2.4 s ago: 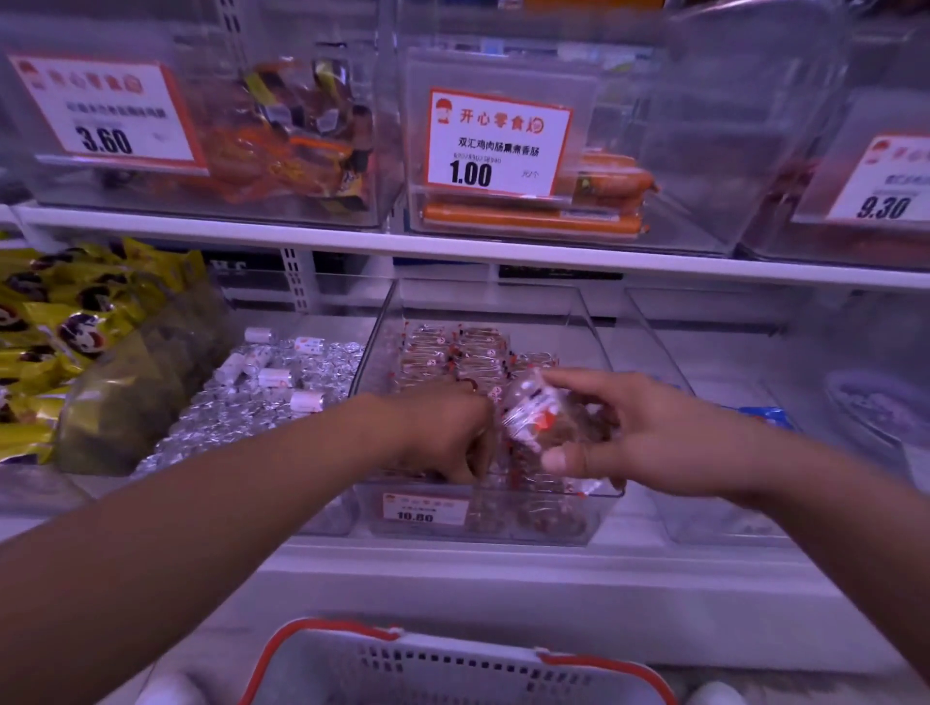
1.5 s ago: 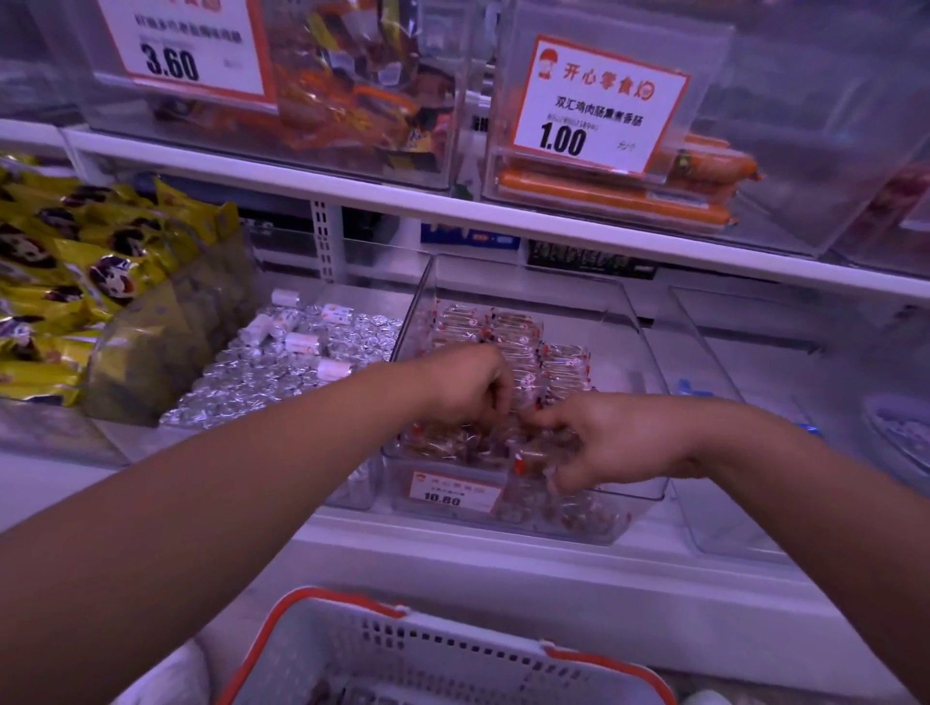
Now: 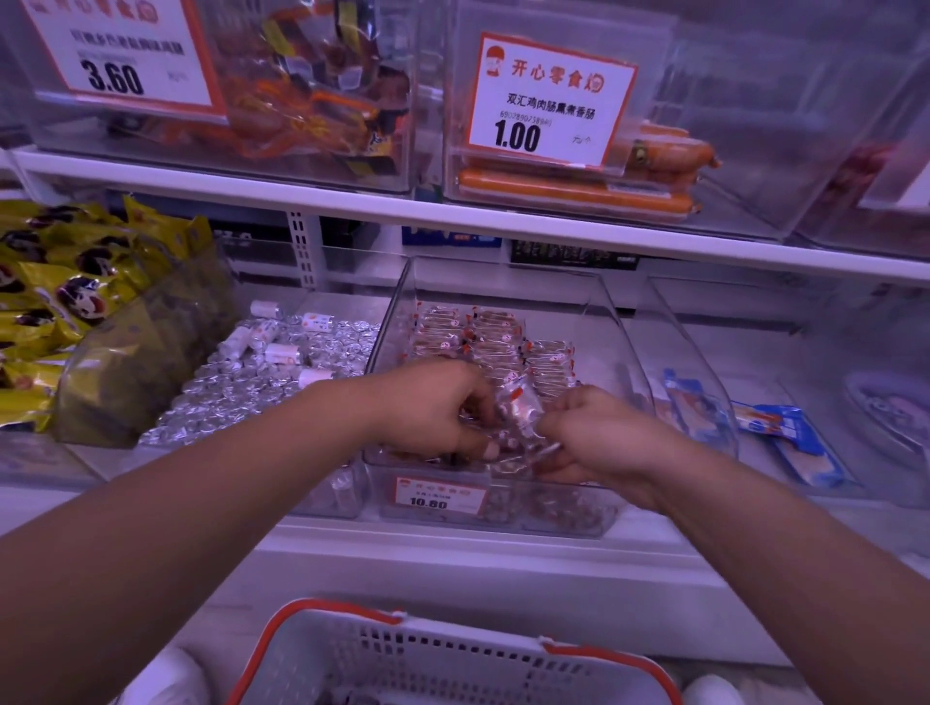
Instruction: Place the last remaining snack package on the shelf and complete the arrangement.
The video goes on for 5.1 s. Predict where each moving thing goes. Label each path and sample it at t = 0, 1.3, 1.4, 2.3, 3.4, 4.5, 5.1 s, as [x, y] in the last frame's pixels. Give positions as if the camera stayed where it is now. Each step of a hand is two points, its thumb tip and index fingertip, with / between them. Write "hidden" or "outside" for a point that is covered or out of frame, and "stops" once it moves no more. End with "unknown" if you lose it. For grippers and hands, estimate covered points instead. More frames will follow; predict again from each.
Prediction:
bunch of clear-wrapped brown snacks: [517, 422] [547, 337] [550, 336] [549, 350] stops
left hand: [494, 450]/[489, 428] [543, 327]/[544, 326] [542, 322]/[540, 317] outside outside outside outside
right hand: [536, 430]/[529, 437] [660, 446]/[633, 421] [659, 450]/[632, 426] outside outside outside outside

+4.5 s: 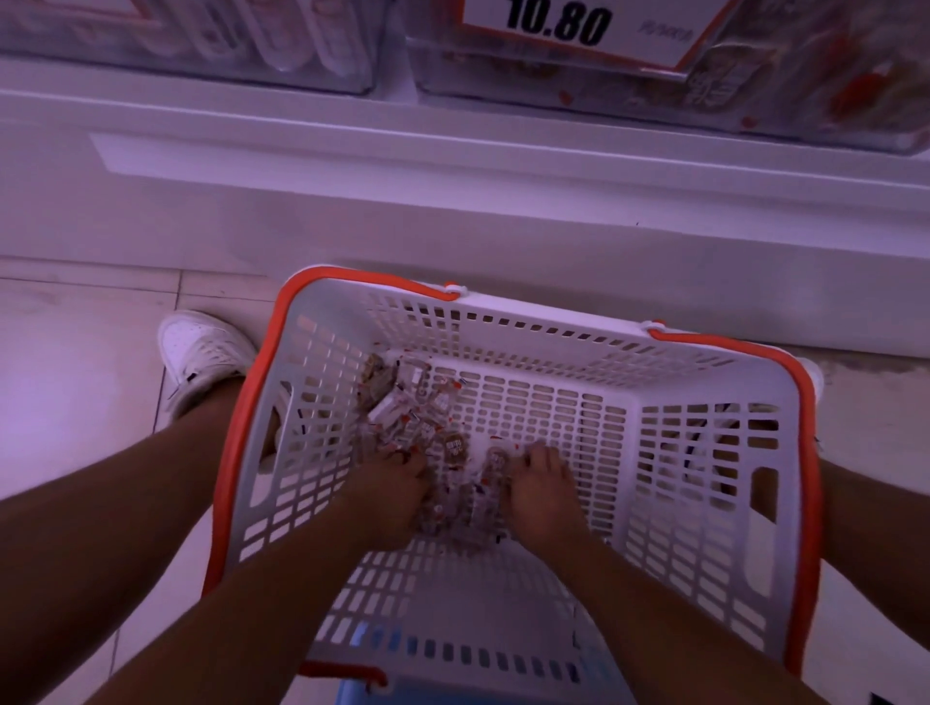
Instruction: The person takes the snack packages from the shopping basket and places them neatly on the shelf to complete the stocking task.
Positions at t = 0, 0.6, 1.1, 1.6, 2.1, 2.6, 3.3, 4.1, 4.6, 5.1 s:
bunch of clear-wrapped brown snacks: hidden hidden hidden [454, 465] [454, 414] [527, 391] [581, 350] hidden hidden outside
left hand: [416, 514]/[418, 492] [432, 508]/[434, 504] [432, 512]/[435, 477] [443, 515]/[462, 484] [437, 418]/[429, 423] [442, 357]/[444, 375] [476, 239]/[484, 312] unknown
right hand: [510, 482]/[519, 464] [514, 481]/[513, 455] [454, 471]/[462, 452] [457, 456]/[459, 454] [477, 403]/[469, 409] [546, 350]/[535, 365] [630, 322]/[596, 323] unknown

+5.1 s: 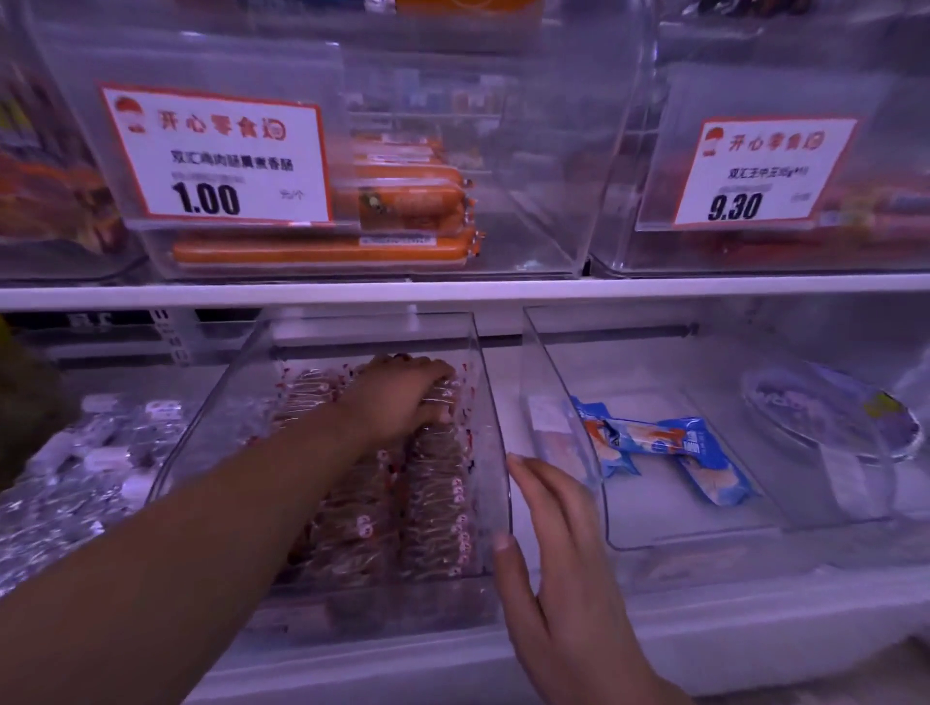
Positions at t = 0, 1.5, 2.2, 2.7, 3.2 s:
bunch of clear-wrapped brown snacks: [440, 392] [439, 394] [434, 413] hidden hidden
left hand: [448, 414]/[451, 373] [438, 405]/[439, 375] outside outside outside
right hand: [503, 525]/[505, 450] [477, 546]/[501, 455] outside outside outside

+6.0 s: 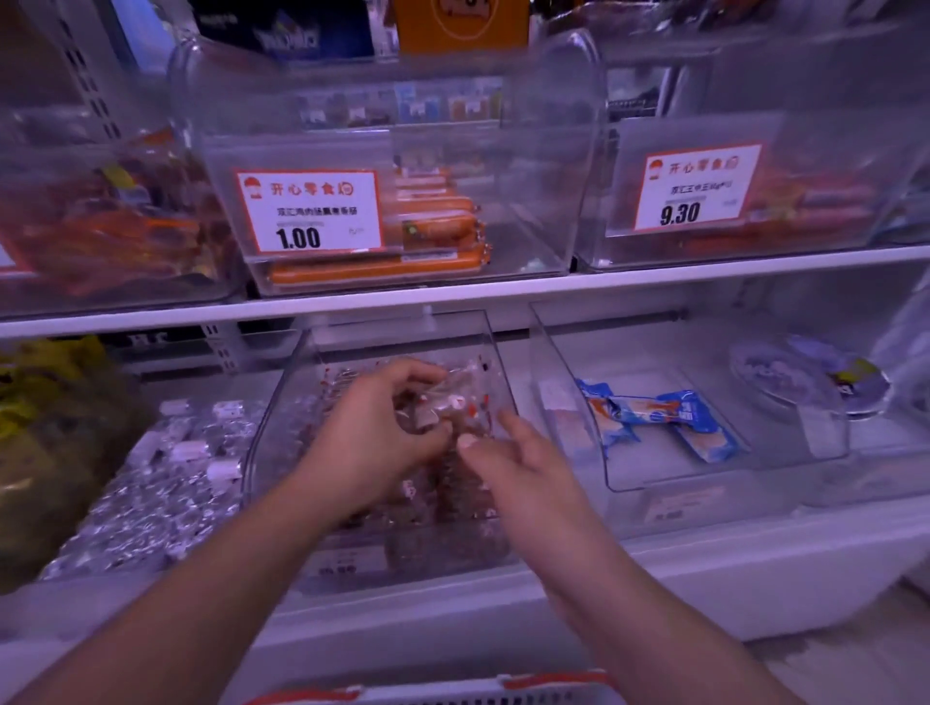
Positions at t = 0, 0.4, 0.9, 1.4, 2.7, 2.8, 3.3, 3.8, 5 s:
bunch of clear-wrapped brown snacks: [448, 408] [466, 399] [466, 402] [467, 404] [463, 410] [457, 415] hidden hidden hidden
left hand: [452, 432]/[456, 385] [476, 415]/[478, 385] [471, 417]/[475, 384] [470, 425]/[466, 370] [458, 408]/[457, 395] [457, 406]/[460, 382] outside outside outside
right hand: [462, 433]/[458, 410] [543, 411]/[543, 380] [533, 427]/[530, 393] [529, 437]/[526, 395] [528, 453]/[524, 411] [540, 467]/[528, 440] outside outside outside

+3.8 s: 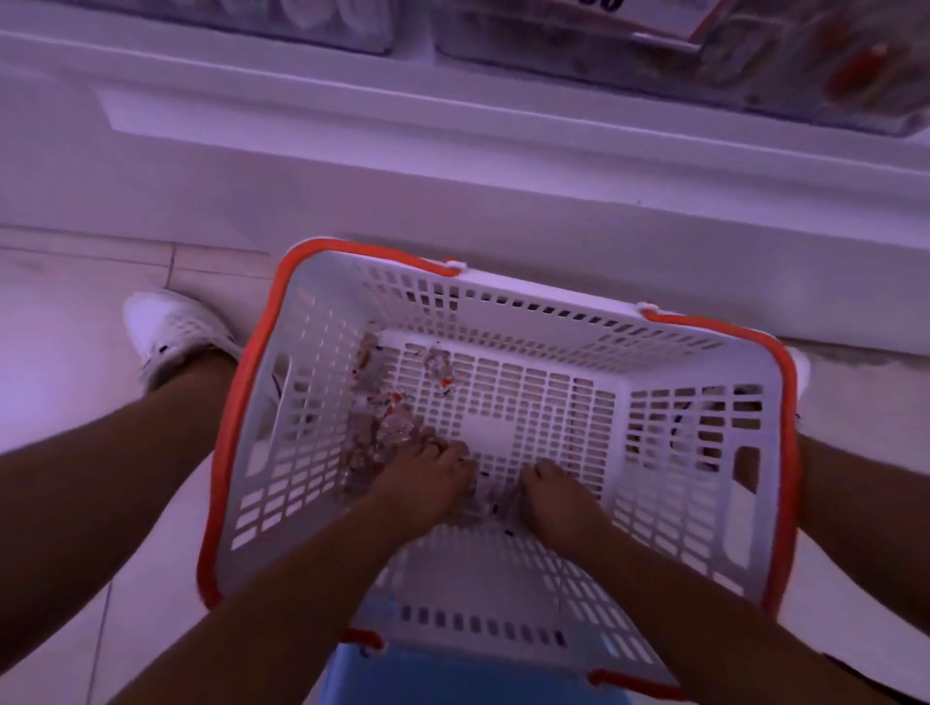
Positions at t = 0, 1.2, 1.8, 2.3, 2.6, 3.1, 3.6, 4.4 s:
bunch of clear-wrapped brown snacks: [497, 497] [555, 521] [644, 363] outside [927, 106] [904, 85] [793, 91] [865, 58]
left hand: [451, 499]/[460, 480] [449, 515]/[453, 505] [528, 354]/[559, 319] unknown
right hand: [531, 510]/[527, 481] [565, 538]/[553, 517] [655, 358]/[611, 351] outside outside outside unknown

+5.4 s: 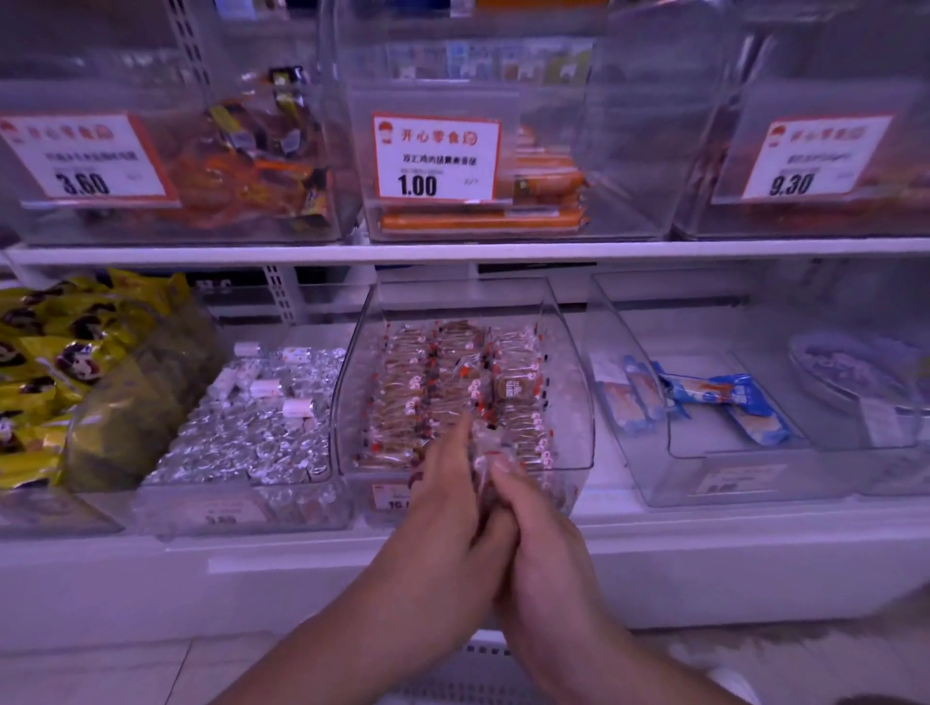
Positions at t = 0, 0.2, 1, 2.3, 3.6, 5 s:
bunch of clear-wrapped brown snacks: [488, 458] [562, 408] [543, 392] [542, 392] [540, 400] hidden
left hand: [509, 492]/[474, 398] [551, 443]/[535, 367] [533, 410]/[535, 363] [531, 401]/[541, 374] [436, 359]/[444, 358] outside
right hand: [479, 467]/[450, 446] [550, 392]/[492, 404] [686, 375]/[645, 357] [636, 383]/[603, 368] [617, 389]/[588, 372] outside

